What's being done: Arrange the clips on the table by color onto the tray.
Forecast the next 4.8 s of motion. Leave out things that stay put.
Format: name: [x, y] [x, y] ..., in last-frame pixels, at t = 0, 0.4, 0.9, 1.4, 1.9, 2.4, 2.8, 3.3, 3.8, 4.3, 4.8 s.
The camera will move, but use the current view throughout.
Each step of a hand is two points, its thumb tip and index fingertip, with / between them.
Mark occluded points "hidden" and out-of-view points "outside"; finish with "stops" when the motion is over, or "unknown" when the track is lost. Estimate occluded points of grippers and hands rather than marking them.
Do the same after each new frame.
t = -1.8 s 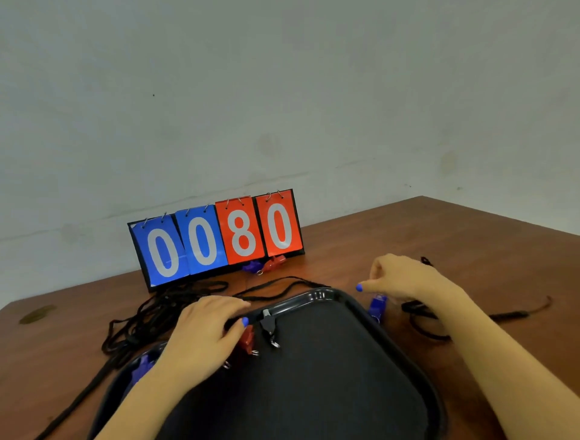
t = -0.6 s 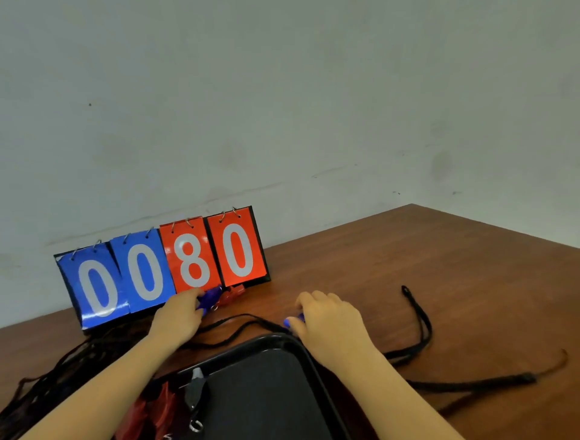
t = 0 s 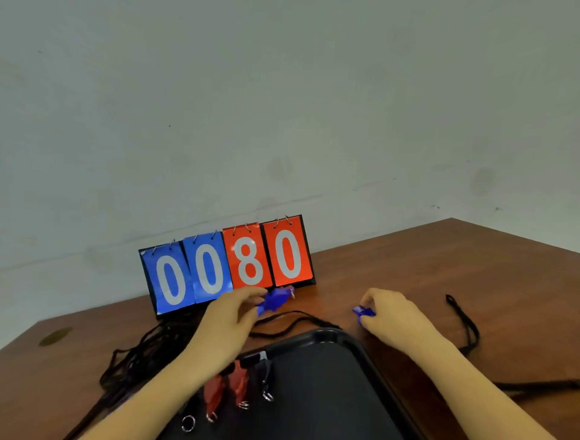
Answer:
blue whistle with ring: [365, 312] [334, 312] [320, 330] [323, 344] [321, 352] [328, 361] [324, 365] [314, 367] [311, 364] [308, 359] [308, 358]
blue whistle with ring: [276, 298] [294, 386] [305, 405] [308, 415] [303, 386] [292, 379] [291, 370] [287, 368] stops
left hand: [260, 303]/[270, 283] [275, 389]/[295, 366] [284, 390]/[306, 375] [295, 423]/[321, 403] [289, 426]/[308, 399] [291, 413]/[297, 383] [293, 417]/[297, 388] [276, 400]/[279, 366] [284, 409]/[292, 379] [285, 409]/[292, 378] [219, 322]/[244, 304]
right hand: [361, 313]/[361, 304] [326, 314]/[322, 294] [313, 333]/[306, 316] [310, 345]/[312, 334] [314, 340]/[322, 343] [320, 333]/[320, 335] [315, 357]/[313, 345] [306, 356]/[300, 340] [308, 369]/[297, 342] [303, 361]/[295, 335] [297, 343]/[297, 327]

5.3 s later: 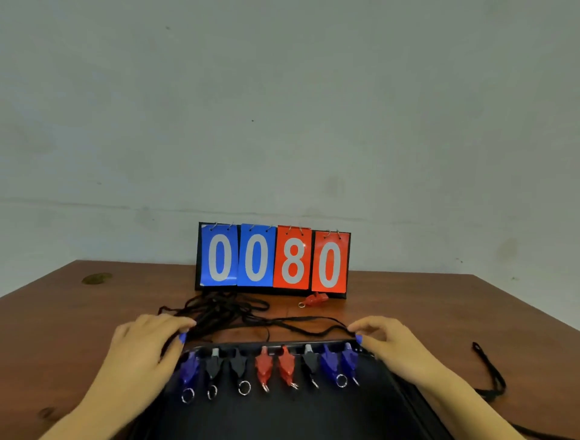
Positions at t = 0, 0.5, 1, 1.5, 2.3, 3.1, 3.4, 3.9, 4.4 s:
red whistle with ring: [315, 299] [307, 300] [328, 303] [354, 307] [363, 357] [366, 360] [365, 357] [367, 357] [347, 348]
left hand: [184, 337]/[201, 324] [169, 342]/[140, 364] [167, 354]/[153, 371] [165, 351]/[177, 342] [162, 353]/[183, 343] [165, 357]/[179, 352] [161, 359]/[174, 361] [162, 361]/[177, 354] [164, 356]/[176, 350]
right hand: [355, 334]/[343, 327] [308, 297]/[307, 292] [317, 304]/[322, 297] [351, 312]/[351, 300] [361, 354]/[364, 366] [368, 342]/[390, 361] [358, 351]/[361, 344] [342, 361]/[343, 329] [382, 340]/[378, 324]

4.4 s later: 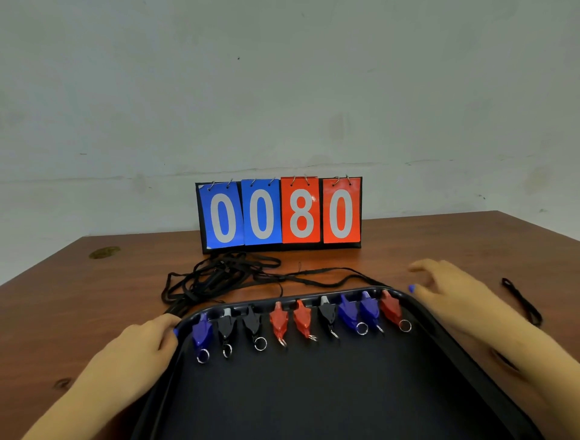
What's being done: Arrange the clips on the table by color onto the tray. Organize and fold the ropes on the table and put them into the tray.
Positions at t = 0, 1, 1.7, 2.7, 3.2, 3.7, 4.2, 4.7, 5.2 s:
black plastic tray: [313, 374] [316, 347] stops
black lanyard rope: hidden hidden [150, 323] [216, 358] [206, 360] [248, 302] [302, 299] [304, 311] [309, 337]
left hand: [177, 322]/[189, 314] [181, 289]/[191, 287] [104, 329]/[110, 341] [229, 336]/[246, 322] [137, 267]/[147, 259] [96, 270]/[102, 258] [162, 286]/[175, 286] [183, 314]/[190, 321] [178, 334]/[179, 342]
right hand: [406, 286]/[400, 270] [406, 273]/[405, 284] [290, 288]/[286, 291] [214, 375]/[203, 373] [216, 385]/[212, 379] [271, 309]/[273, 324] [380, 273]/[373, 287] [420, 294]/[413, 300] [422, 318]/[413, 313]

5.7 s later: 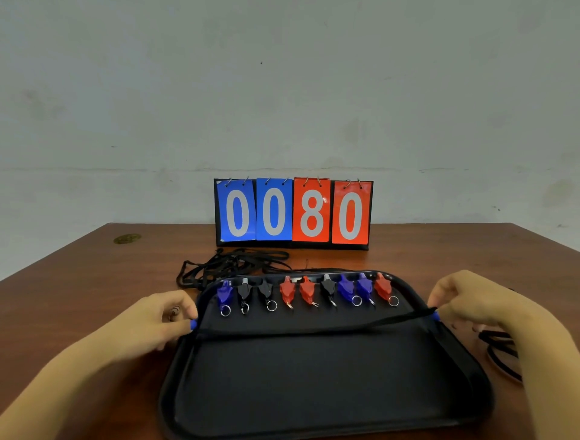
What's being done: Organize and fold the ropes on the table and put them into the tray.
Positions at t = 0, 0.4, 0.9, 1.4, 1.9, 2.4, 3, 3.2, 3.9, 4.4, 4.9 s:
black lanyard rope: [313, 330] [283, 332] stops
black lanyard rope: hidden hidden hidden [174, 269] [142, 265] [137, 293] [122, 288] [75, 324] [148, 306] [152, 303] [219, 324]
left hand: [193, 321]/[195, 320] [195, 299]/[187, 309] [180, 299]/[202, 275] [143, 262]/[158, 266] [71, 271]/[90, 251] [62, 284]/[67, 256] [176, 298]/[187, 271] [162, 277]/[167, 274] [133, 260]/[143, 259] [140, 254]/[150, 257] [215, 312]/[220, 297]
right hand: [445, 317]/[433, 316] [428, 297]/[427, 302] [339, 289]/[342, 285] [297, 318]/[298, 311] [290, 325]/[286, 313] [289, 321]/[282, 303] [287, 322]/[280, 302] [286, 321]/[279, 301] [282, 317]/[274, 295] [281, 318]/[271, 296] [241, 361]/[244, 277]

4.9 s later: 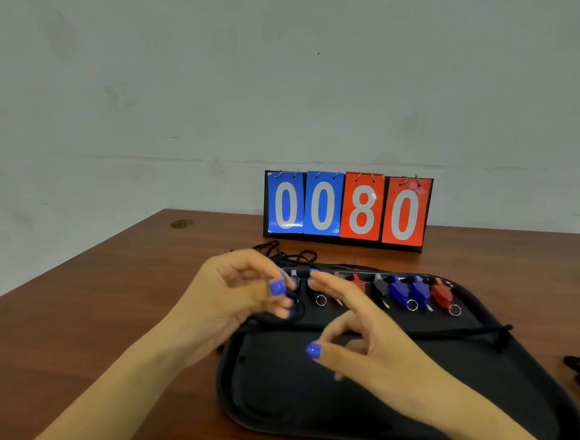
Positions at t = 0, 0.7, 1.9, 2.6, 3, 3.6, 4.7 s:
black lanyard rope: [403, 335] [403, 335] [403, 335] [403, 335] [403, 335] [403, 335] [370, 348]
black lanyard rope: [288, 313] [273, 342] [367, 333] [370, 332] [369, 320] [370, 331] [367, 321]
left hand: [287, 301]/[286, 287] [173, 202]/[180, 205] [265, 293]/[277, 295] [264, 316]/[270, 310] [246, 294]/[254, 304] [261, 340]/[272, 305] [249, 318]/[245, 321]
right hand: [302, 353]/[307, 269] [276, 387]/[271, 387] [489, 319]/[484, 330] [503, 327]/[510, 338] [500, 327]/[511, 339] [501, 325]/[510, 336] [493, 316]/[516, 340]

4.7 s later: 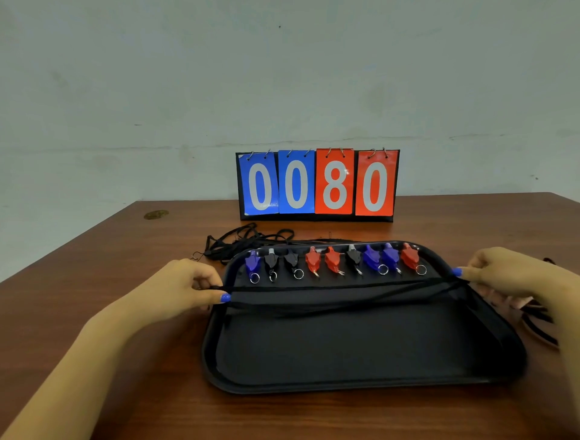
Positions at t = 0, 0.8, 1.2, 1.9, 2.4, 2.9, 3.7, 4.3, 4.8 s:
black lanyard rope: [340, 287] [343, 298] stops
black lanyard rope: [535, 319] [535, 319] [535, 319] [535, 319] [535, 319] [535, 319] [533, 326] [493, 301] [446, 332]
left hand: [229, 296]/[225, 299] [225, 302]/[222, 297] [222, 299]/[232, 295] [240, 301]/[249, 272] [237, 296]/[241, 297] [261, 308]/[273, 289] [256, 303]/[279, 302] [269, 302]/[293, 287] [317, 353]/[340, 289]
right hand: [454, 271]/[473, 290] [477, 278]/[472, 283] [483, 277]/[477, 281] [468, 306]/[458, 289] [468, 291]/[461, 288] [500, 258]/[520, 252] [540, 281]/outside [413, 228]/[394, 221] [303, 303]/[302, 298]

